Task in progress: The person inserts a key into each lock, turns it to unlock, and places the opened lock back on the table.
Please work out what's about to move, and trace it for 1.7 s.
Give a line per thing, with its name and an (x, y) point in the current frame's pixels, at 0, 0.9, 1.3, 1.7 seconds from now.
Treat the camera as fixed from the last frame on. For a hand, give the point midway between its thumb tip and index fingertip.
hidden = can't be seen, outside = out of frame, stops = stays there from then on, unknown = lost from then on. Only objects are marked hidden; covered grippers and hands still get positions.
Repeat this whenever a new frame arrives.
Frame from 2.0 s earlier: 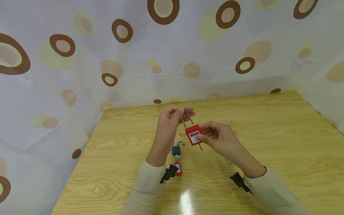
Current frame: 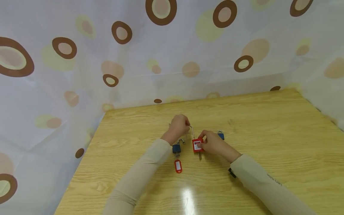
right hand: (201, 141) (203, 143) (206, 137) (222, 136)

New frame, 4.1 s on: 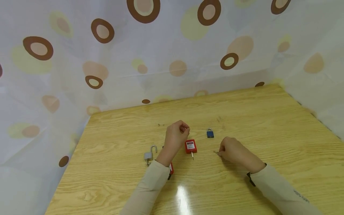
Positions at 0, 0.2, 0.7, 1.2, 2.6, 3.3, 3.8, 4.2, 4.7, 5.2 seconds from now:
small blue padlock: (210, 134) (210, 134) (210, 134) (210, 134) (210, 134) (212, 137) (211, 128) (210, 120) (203, 118) hidden
small silver key with ring: (217, 152) (214, 148) (205, 134) (205, 128) (208, 124) (207, 124) (207, 124) (207, 124) (208, 122) hidden
left hand: (192, 128) (192, 128) (191, 127) (194, 130) (212, 127) (213, 129) (211, 125) (211, 120) (207, 117) unknown
right hand: (221, 153) (218, 148) (208, 136) (209, 129) (213, 124) (210, 127) (209, 127) (210, 126) (211, 124) unknown

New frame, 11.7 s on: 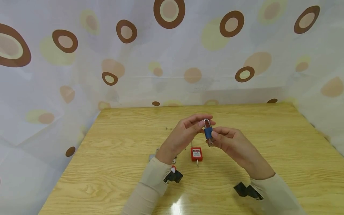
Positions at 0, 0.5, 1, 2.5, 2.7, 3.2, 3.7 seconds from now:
small blue padlock: (209, 133) (209, 132) (211, 130) (212, 146) (213, 147) (214, 150) hidden
small silver key with ring: (210, 142) (211, 142) (213, 139) (213, 153) (215, 154) (215, 156) hidden
left hand: (211, 119) (208, 119) (207, 119) (209, 138) (210, 140) (209, 142) unknown
right hand: (213, 133) (213, 133) (215, 131) (214, 143) (215, 145) (217, 148) unknown

